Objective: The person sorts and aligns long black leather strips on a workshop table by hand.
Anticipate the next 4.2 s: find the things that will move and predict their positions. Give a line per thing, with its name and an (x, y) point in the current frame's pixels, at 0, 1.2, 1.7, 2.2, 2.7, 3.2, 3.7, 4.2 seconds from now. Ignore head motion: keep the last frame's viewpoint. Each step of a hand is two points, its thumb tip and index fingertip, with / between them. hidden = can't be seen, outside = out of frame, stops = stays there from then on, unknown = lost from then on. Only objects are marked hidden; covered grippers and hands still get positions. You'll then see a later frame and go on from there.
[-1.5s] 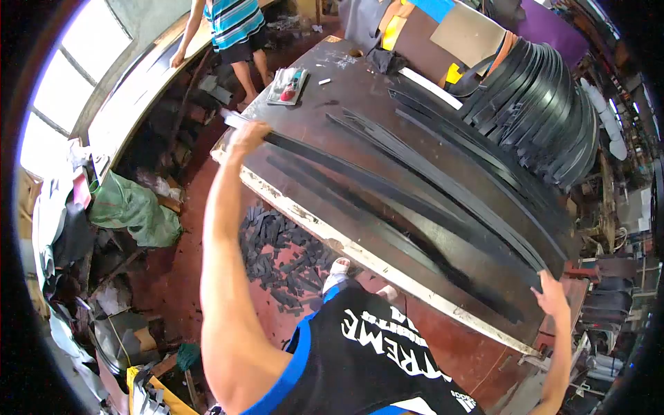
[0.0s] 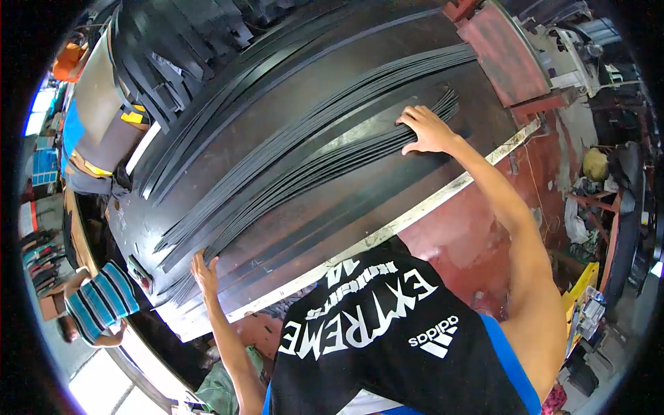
bundle of long black leather strips: (306, 173) (345, 153) (330, 159) (332, 164) stops
left hand: (217, 256)/(203, 250) (293, 193)/(282, 175) (357, 162)/(348, 140) (383, 155)/(376, 133) (379, 156)/(400, 136) stops
right hand: (405, 149)/(401, 122) (445, 121)/(453, 92) (446, 120)/(453, 93) (439, 125)/(446, 98) (438, 127)/(447, 101) (434, 130)/(442, 101) (432, 133)/(434, 102) (441, 128)/(450, 111)

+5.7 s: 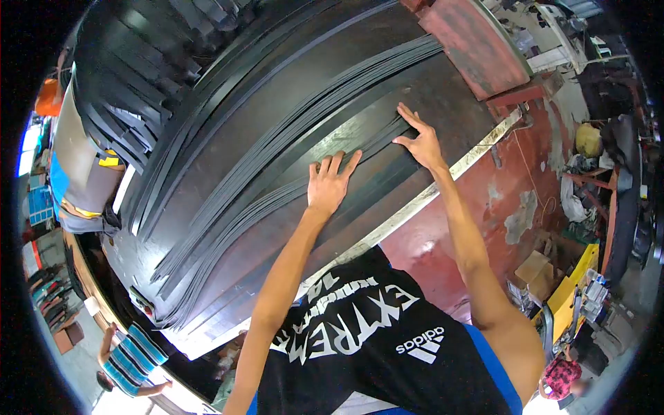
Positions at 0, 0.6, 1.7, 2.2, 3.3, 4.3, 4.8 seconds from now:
bundle of long black leather strips: (294, 191) (284, 198) (296, 173) (302, 158) (275, 190) (239, 189) (238, 189)
left hand: (345, 174)/(359, 151) (338, 171)/(332, 145) (298, 152)/(296, 145) (293, 148)/(292, 144) (286, 170)/(274, 145) (197, 268)/(173, 266) (183, 276)/(162, 271)
right hand: (394, 143)/(396, 107) (381, 136)/(373, 121) (412, 101)/(406, 84) (415, 82)/(410, 67) (368, 109)/(361, 76) (311, 138)/(291, 104) (300, 159)/(277, 126)

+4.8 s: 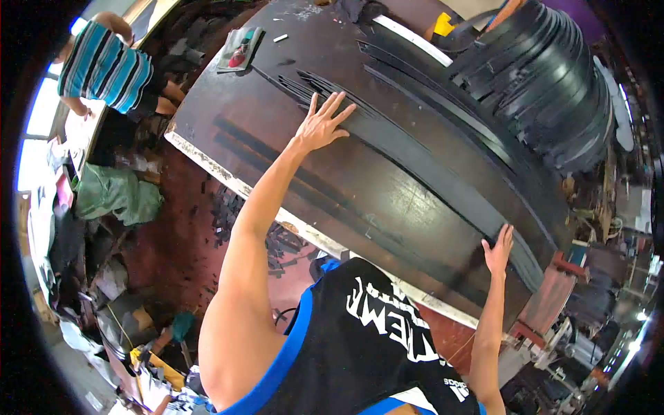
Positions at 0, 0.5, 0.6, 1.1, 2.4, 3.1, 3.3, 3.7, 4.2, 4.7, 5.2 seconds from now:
bundle of long black leather strips: (410, 166) (474, 204) (474, 204) (474, 204) hidden hidden hidden hidden hidden hidden hidden
left hand: (349, 134)/(356, 105) (366, 152)/(379, 128) (377, 161)/(389, 141) (435, 332)/(442, 329) outside outside outside outside outside stops
right hand: (485, 242)/(508, 224) (456, 321)/(466, 319) (426, 350)/(429, 350) (338, 342)/(337, 340) outside outside outside outside outside outside outside

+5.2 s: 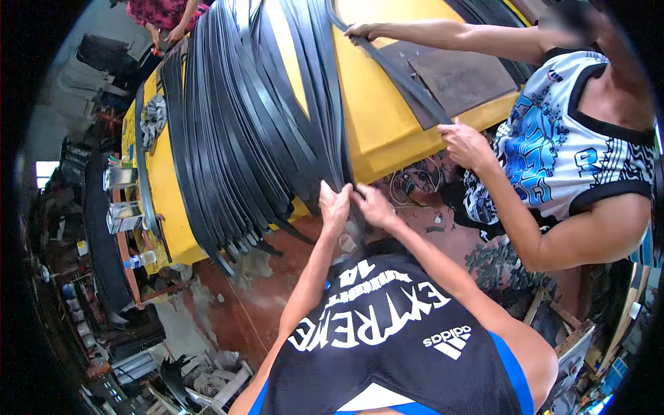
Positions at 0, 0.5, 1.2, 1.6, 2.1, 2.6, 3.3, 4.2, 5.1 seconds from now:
thick bundle of long black leather strips: (320, 78) (313, 74) (306, 88) (308, 93) (303, 102) (309, 99) (307, 75) (326, 120) hidden
left hand: (347, 185)/(334, 182) (338, 185)/(327, 183) (327, 190)/(322, 190) (325, 188)/(321, 189) (330, 186)/(324, 185) (334, 203)/(322, 194) (384, 215)/(353, 188) (324, 116)/(350, 110) unknown
right hand: (354, 189)/(354, 187) (372, 170)/(373, 167) (395, 136)/(398, 147) (384, 157)/(366, 172) (362, 165)/(350, 177) (329, 170)/(335, 174) (339, 180)/(355, 185) (375, 282)/(398, 266) unknown

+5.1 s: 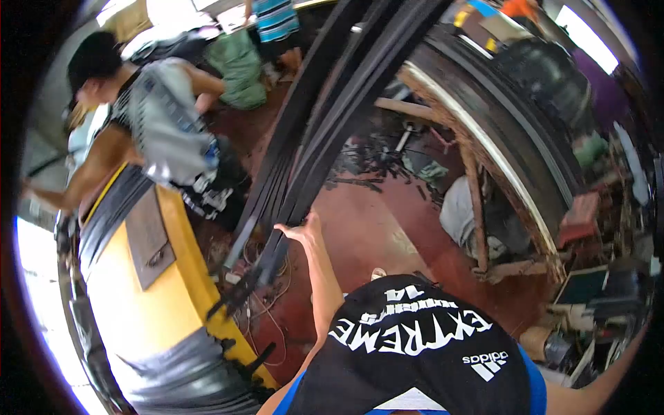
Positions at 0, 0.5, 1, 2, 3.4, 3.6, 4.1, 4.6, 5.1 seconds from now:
thick bundle of long black leather strips: hidden hidden outside (406, 8) (410, 40) (409, 41) (433, 47) (443, 50) (447, 57)

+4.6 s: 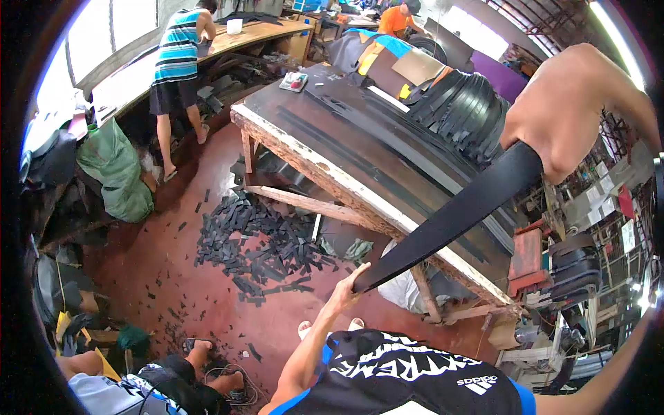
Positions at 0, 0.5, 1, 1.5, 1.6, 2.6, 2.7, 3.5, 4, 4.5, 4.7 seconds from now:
thick bundle of long black leather strips: (436, 233) (438, 238) (475, 274) (457, 218) (449, 202) (390, 157) (395, 159) (397, 167) (382, 159) (399, 169) (417, 182)
left hand: (368, 295)/(366, 263) (355, 302)/(365, 275) (373, 319)/(384, 303) (338, 285)/(341, 266) (321, 264)/(324, 245) (342, 140)/(346, 129) (345, 141)/(350, 129) (360, 154)/(366, 137) (312, 129)/(322, 116) (306, 126)/(318, 114) (325, 134)/(340, 120)
right hand: (561, 176)/(552, 156) (577, 178)/(561, 160) (587, 190)/(564, 170) (556, 169)/(534, 159) (547, 166)/(526, 159) (478, 227)/(473, 206) (478, 227)/(474, 205) (452, 222)/(460, 201) (451, 220)/(457, 204) (454, 220)/(461, 202) (463, 234)/(474, 217)

